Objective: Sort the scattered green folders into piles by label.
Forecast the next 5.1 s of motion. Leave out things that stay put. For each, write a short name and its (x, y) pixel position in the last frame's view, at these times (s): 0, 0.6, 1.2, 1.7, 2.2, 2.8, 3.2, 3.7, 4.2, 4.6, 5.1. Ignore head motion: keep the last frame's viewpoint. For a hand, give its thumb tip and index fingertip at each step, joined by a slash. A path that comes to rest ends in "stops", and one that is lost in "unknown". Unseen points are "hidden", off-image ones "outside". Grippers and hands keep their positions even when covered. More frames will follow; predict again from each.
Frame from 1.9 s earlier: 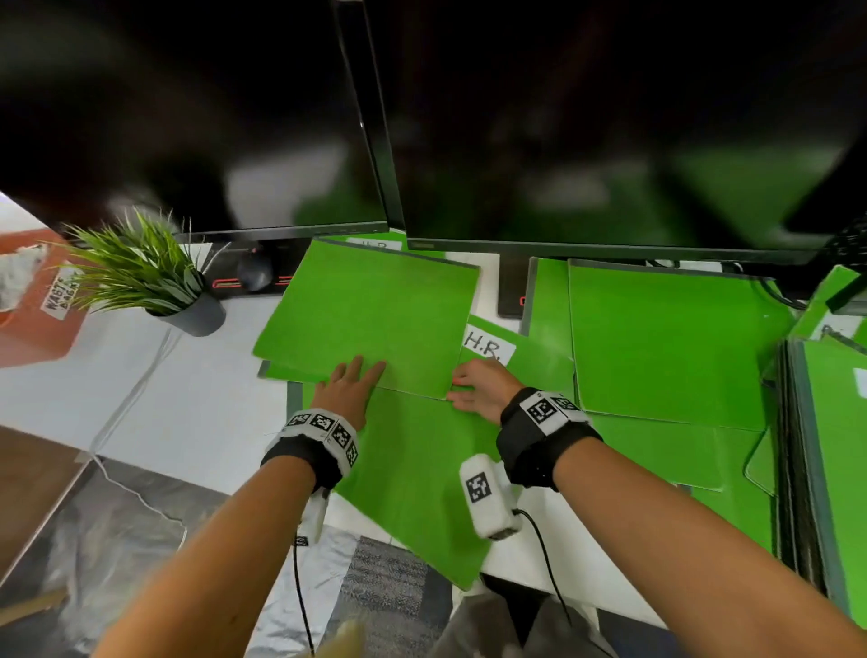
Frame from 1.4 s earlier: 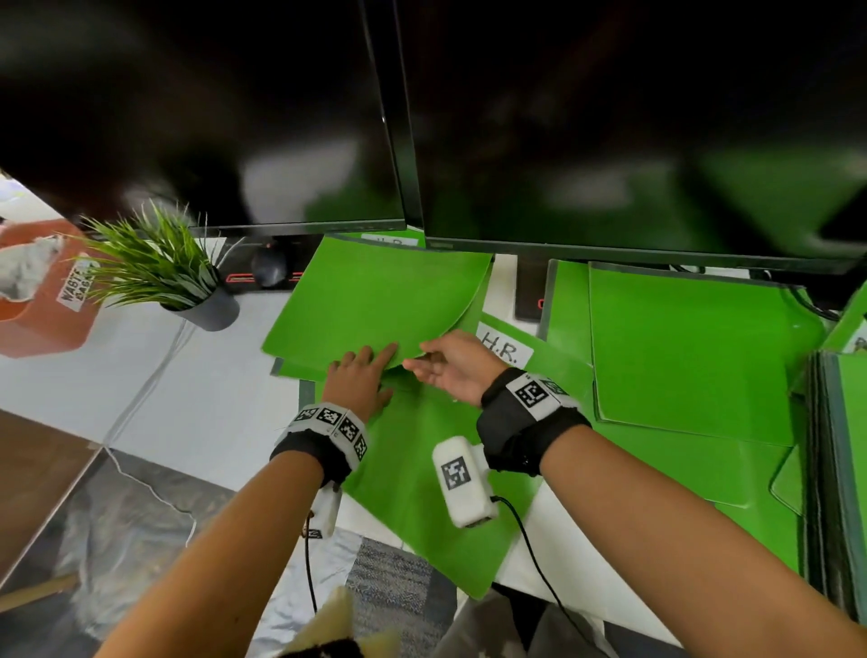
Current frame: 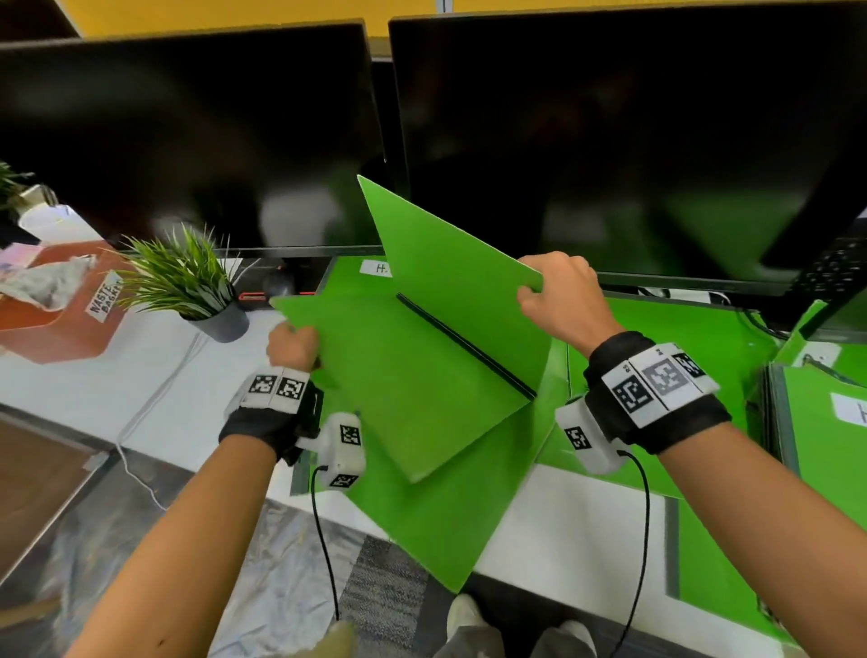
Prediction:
green H.R. folder: (431, 332) (472, 300) (462, 352) (417, 479) (431, 472) (440, 265) (449, 248) (422, 304) (431, 379) (449, 238) (449, 271)
green H.R. folder: (454, 509) (454, 509) (454, 509) (454, 509) (471, 315) (382, 115) hidden hidden hidden hidden hidden
green H.R. folder: (349, 278) (349, 278) (349, 278) (349, 278) (349, 278) (349, 278) (367, 340) (324, 359) (358, 257) hidden hidden
green SECURITY folder: hidden hidden hidden hidden hidden (391, 425) (391, 425) (391, 425) (391, 425) (388, 406) (385, 392)
left hand: (317, 326)/(315, 336) (456, 295)/(403, 262) (364, 323)/(347, 363) (381, 372)/(368, 356) (411, 362)/(386, 356) (344, 201)/(358, 201) (333, 331)/(300, 323) (327, 369)/(329, 350) (335, 429)/(347, 399) (343, 410)/(292, 417) (350, 415)/(325, 418)
right hand: (520, 282)/(507, 262) (565, 262)/(558, 248) (561, 350)/(576, 331) (516, 431)/(519, 432) (509, 446)/(525, 461) (507, 254)/(517, 223) (500, 264)/(508, 249) (484, 270)/(496, 252) (492, 331)/(515, 315) (521, 249)/(552, 221) (495, 309)/(503, 314)

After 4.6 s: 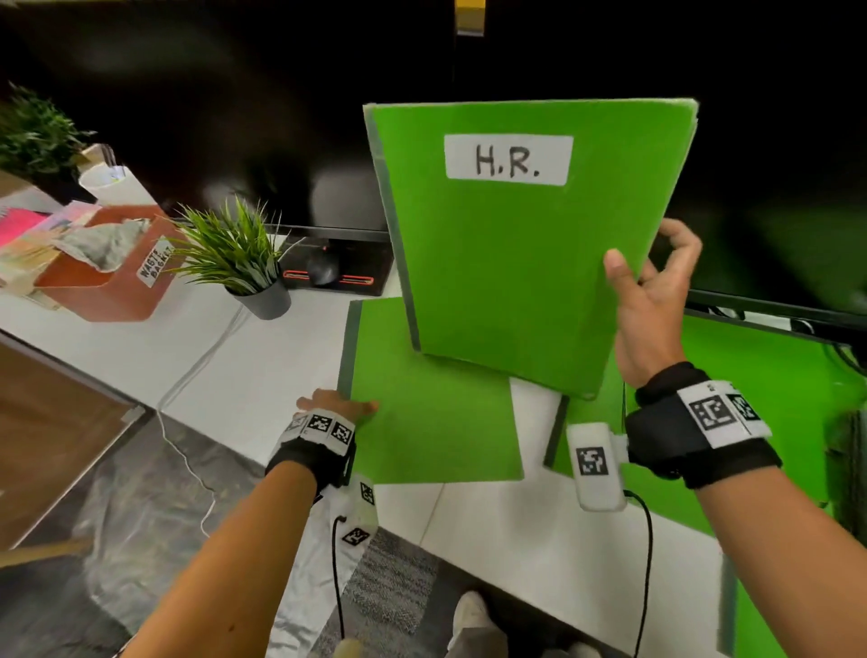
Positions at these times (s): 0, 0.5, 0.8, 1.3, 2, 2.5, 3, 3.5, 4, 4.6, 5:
green H.R. folder: (522, 237) (513, 272) (532, 256) (634, 201) (740, 141) (837, 87) hidden hidden hidden hidden hidden
green SECURITY folder: (431, 407) (430, 393) (442, 384) (535, 304) (655, 299) (787, 253) (800, 333) outside outside outside (831, 566)
stack of green folders: outside outside outside outside outside outside outside outside outside outside (751, 542)
left hand: (380, 403)/(327, 403) (386, 409)/(360, 408) (369, 371)/(385, 366) (461, 248)/(464, 240) (501, 207)/(499, 232) (602, 186)/(589, 161) (631, 276)/(620, 242) outside outside/(834, 468) outside/(769, 481) (683, 422)/(605, 410)
right hand: (603, 257)/(646, 229) (560, 319)/(569, 325) (578, 308)/(587, 313) (675, 273)/(668, 279) (843, 241)/(764, 245) outside (837, 373)/outside outside outside outside outside

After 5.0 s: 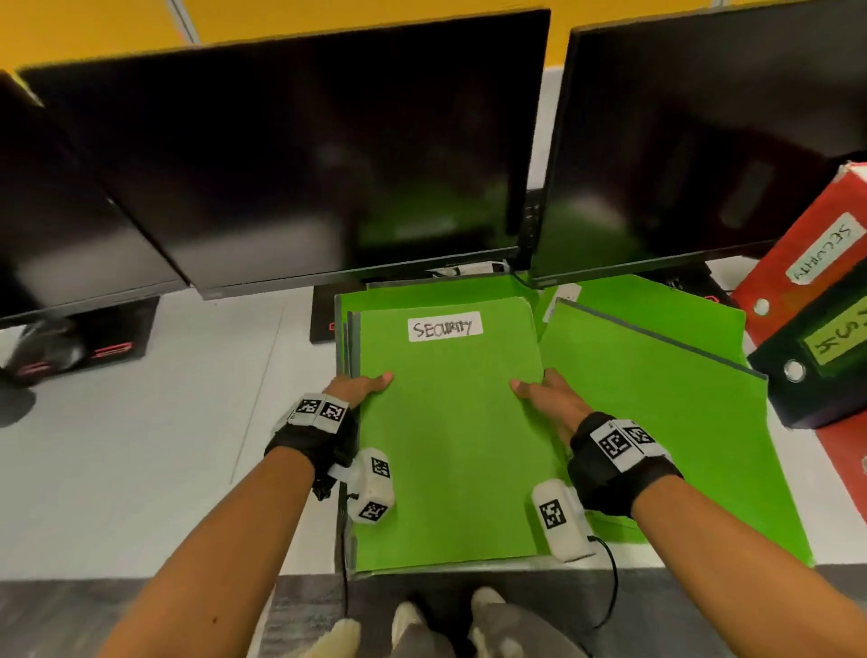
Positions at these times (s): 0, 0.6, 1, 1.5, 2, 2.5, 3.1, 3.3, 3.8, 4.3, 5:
green SECURITY folder: (447, 434) (237, 453) (224, 446) (224, 446) (224, 446) (224, 446) hidden hidden hidden hidden hidden
stack of green folders: (444, 441) (215, 459) (199, 453) stops
green H.R. folder: (440, 289) (440, 289) (440, 289) (428, 325) (365, 260) (309, 211) (247, 428) (244, 448) (217, 453) stops
green SECURITY folder: (367, 361) (367, 361) (367, 361) (367, 361) (367, 361) (367, 361) (367, 361) (367, 361) (371, 360) (378, 356) (321, 362)
left hand: (393, 371)/(354, 385) (215, 408)/(169, 414) (224, 387)/(173, 366) (340, 397)/(319, 353) (331, 268)/(310, 252) (200, 130)/(159, 91) (193, 378)/(158, 379) (198, 414)/(156, 411) (324, 404)/(304, 358) (340, 412)/(327, 360) (355, 345)/(329, 331)
right hand: (509, 383)/(534, 372) (325, 429)/(358, 397) (355, 385)/(353, 362) (404, 378)/(373, 359) (414, 230)/(398, 223) (425, 221)/(440, 232) (317, 378)/(349, 354) (295, 404)/(332, 376) (433, 353)/(461, 347) (453, 330)/(478, 328) (456, 357)/(449, 383)

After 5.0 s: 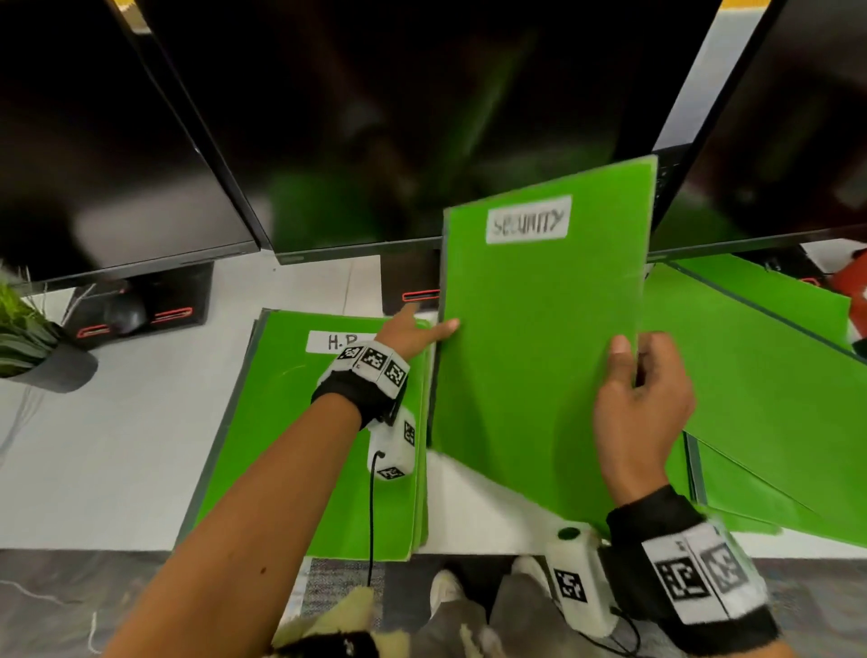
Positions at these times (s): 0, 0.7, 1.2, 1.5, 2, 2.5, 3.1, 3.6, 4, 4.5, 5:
stack of green folders: (305, 434) (305, 434) (305, 434) (362, 437) (475, 433) (484, 421) stops
green SECURITY folder: (542, 339) (347, 361) (328, 433) (360, 430) (493, 428) (590, 436) (590, 436) (590, 436) (590, 436) hidden hidden
green TASK folder: (765, 387) (765, 387) (765, 387) (765, 387) (765, 387) outside outside (801, 190) (537, 386) (496, 424) (463, 401)
green H.R. folder: (772, 292) (772, 292) (772, 292) (772, 292) (772, 292) (772, 292) (772, 292) (772, 292) (772, 292) (772, 292) outside
left hand: (457, 318)/(417, 302) (300, 304)/(275, 305) (287, 397)/(241, 384) (317, 398)/(266, 394) (417, 393)/(363, 387) (593, 364)/(560, 344) (632, 260)/(644, 249) (555, 234)/(498, 226) (438, 341)/(394, 347) (431, 382)/(376, 339) (604, 355)/(572, 349)
right hand: (620, 337)/(622, 365) (456, 336)/(459, 316) (393, 413)/(420, 392) (417, 411)/(448, 384) (518, 402)/(541, 385) (688, 411)/(694, 364) (813, 353)/(773, 328) (815, 187)/(807, 166) (575, 365)/(574, 336) (541, 387)/(546, 387) (726, 353)/(725, 345)

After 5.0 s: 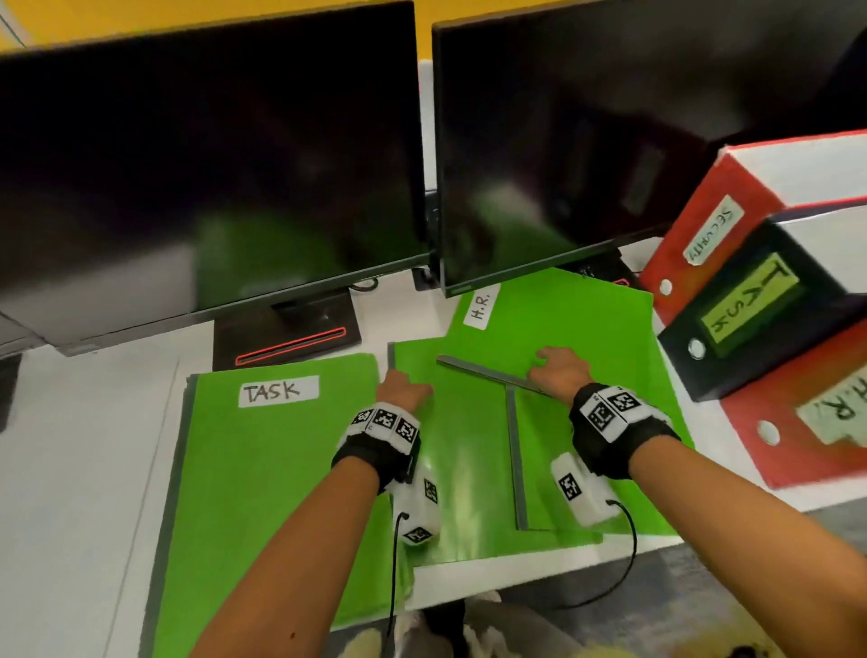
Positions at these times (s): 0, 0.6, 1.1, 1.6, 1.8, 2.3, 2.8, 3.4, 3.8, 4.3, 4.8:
green H.R. folder: (562, 332) (538, 344) (419, 421) (300, 489) (301, 490) (259, 494) (259, 494) (259, 494) (259, 494) (259, 494) hidden
green H.R. folder: (569, 454) (569, 454) (569, 454) (569, 454) (569, 454) (569, 454) (607, 421) (541, 436) (537, 450) (428, 432) (315, 486)
green SECURITY folder: (463, 461) (463, 461) (463, 461) (463, 461) (463, 461) (463, 461) (463, 461) (463, 461) (448, 376) (308, 562) (126, 260)
left hand: (430, 391)/(408, 387) (465, 362)/(454, 361) (319, 361)/(318, 374) (212, 442)/(171, 438) (231, 444)/(177, 438) (421, 376)/(404, 369) (531, 399)/(512, 409) (469, 434)/(425, 382) (448, 396)/(402, 408) (325, 349)/(335, 344) outside
right hand: (532, 372)/(539, 361) (564, 382)/(555, 366) (488, 384)/(503, 361) (350, 462)/(379, 441) (356, 456)/(369, 454) (542, 392)/(548, 384) (610, 411)/(661, 394) (573, 391)/(610, 397) (567, 402)/(587, 404) (478, 390)/(486, 391) (383, 421)/(377, 408)

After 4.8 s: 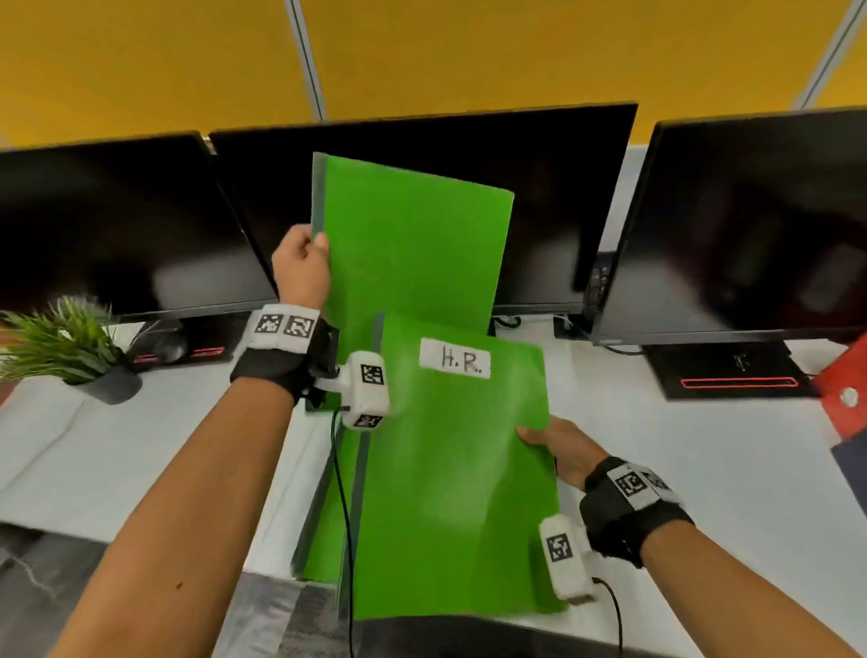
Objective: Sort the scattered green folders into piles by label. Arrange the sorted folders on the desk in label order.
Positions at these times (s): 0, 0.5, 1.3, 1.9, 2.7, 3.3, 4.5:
stack of green folders: (322, 529) (322, 529) (419, 483) (470, 488) (653, 510) (634, 495) (634, 495)
green H.R. folder: (454, 468) (418, 477) stops
green SECURITY folder: (406, 251) (424, 348) (406, 476) (469, 483) (696, 511) (660, 479) (248, 433)
left hand: (321, 241)/(328, 245) (349, 306)/(363, 299) (341, 464)/(338, 428) (409, 487)/(374, 441) (594, 490)/(565, 460) (543, 439)/(547, 428) (253, 463)/(224, 427)
right hand: (517, 436)/(511, 426) (536, 387)/(508, 396) (501, 491)/(504, 481) (524, 494)/(557, 484) (720, 525)/(785, 531) (628, 495)/(712, 487) (310, 476)/(338, 437)

